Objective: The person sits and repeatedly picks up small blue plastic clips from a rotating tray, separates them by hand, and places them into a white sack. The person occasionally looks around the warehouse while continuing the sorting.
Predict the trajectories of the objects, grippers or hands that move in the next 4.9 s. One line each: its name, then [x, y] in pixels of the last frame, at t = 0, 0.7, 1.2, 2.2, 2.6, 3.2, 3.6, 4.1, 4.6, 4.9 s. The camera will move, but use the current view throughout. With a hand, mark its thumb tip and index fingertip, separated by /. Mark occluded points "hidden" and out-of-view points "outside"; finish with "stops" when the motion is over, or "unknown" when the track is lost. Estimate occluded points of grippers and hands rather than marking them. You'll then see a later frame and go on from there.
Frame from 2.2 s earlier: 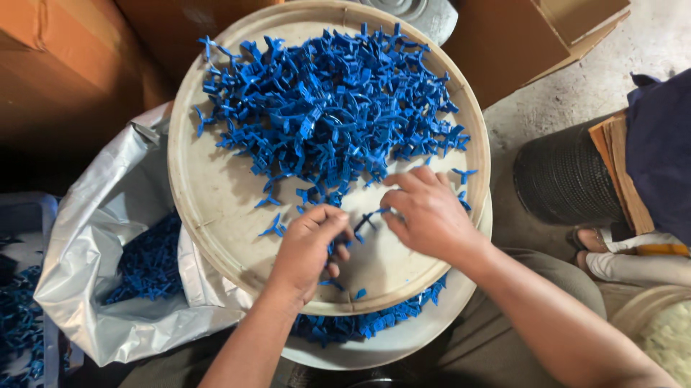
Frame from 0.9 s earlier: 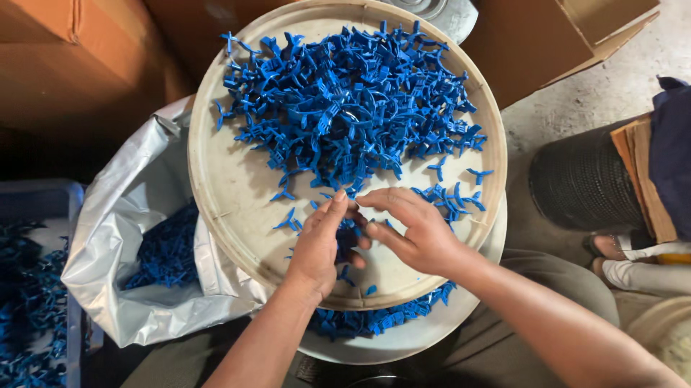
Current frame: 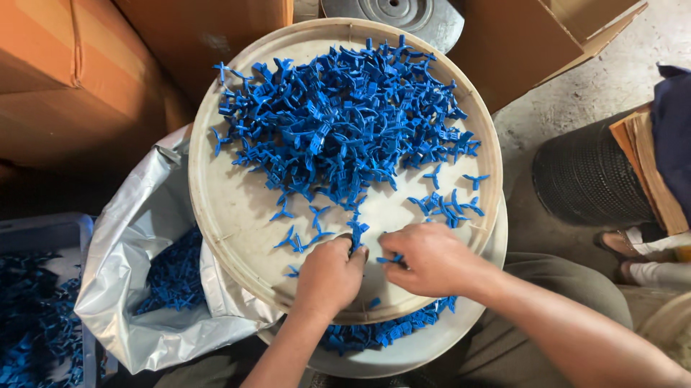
handful of blue plastic clips: [352, 244] [334, 245] [320, 246] [349, 249] [334, 243] [355, 252] [317, 244] [329, 251] [306, 247] [310, 239]
left hand: [365, 252]/[358, 259] [361, 245]/[361, 256] [324, 218]/[327, 221] [366, 238]/[361, 224] [352, 232]/[351, 227] [373, 253]/[365, 257] [317, 216]/[321, 212] [325, 210]/[340, 221] [313, 212]/[312, 214] [329, 217]/[324, 231]
right hand: [384, 268]/[392, 255] [380, 232]/[391, 224] [365, 247]/[356, 219] [383, 225]/[372, 214] [377, 241]/[367, 226] [381, 226]/[372, 220] [382, 252]/[375, 236] [356, 246]/[359, 218] [353, 284]/[347, 261] [354, 274]/[356, 258]

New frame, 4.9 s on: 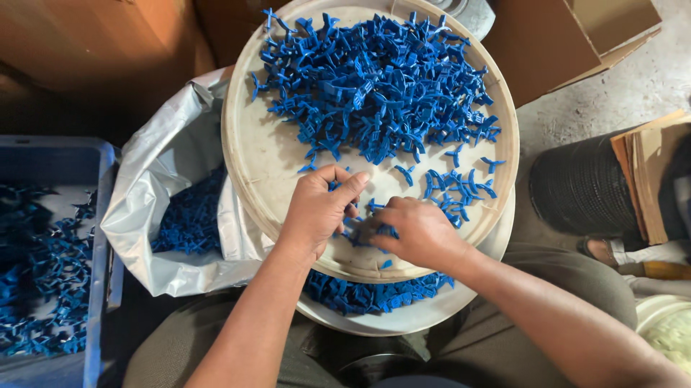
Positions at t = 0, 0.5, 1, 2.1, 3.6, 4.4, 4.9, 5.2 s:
handful of blue plastic clips: [341, 198] [359, 200] [363, 204] [373, 204] [329, 194] hidden hidden hidden
left hand: [364, 179]/[355, 192] [386, 195]/[381, 198] [386, 201]/[383, 211] [396, 210]/[389, 207] [334, 156]/[334, 166] [316, 186]/[306, 190] [234, 235]/[233, 239] [236, 227]/[241, 232]
right hand: [375, 240]/[377, 226] [394, 214]/[401, 194] [394, 221]/[390, 207] [399, 212]/[393, 184] [395, 246]/[389, 228] [360, 197]/[364, 179] unknown

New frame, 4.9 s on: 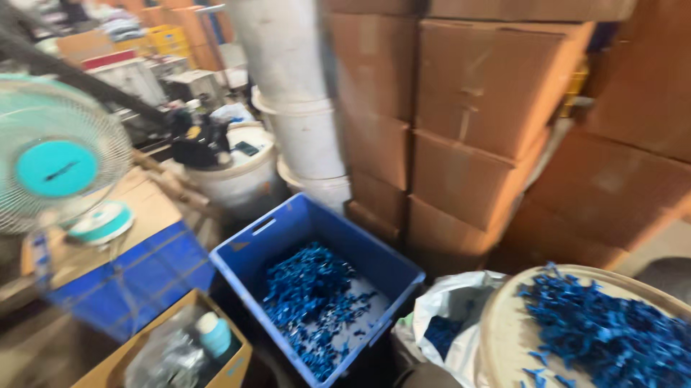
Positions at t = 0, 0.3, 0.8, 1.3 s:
handful of blue plastic clips: hidden hidden [535, 385] outside
left hand: [500, 361]/[492, 365] [504, 358]/[499, 366] [546, 360]/[548, 371] [559, 379]/[560, 387]

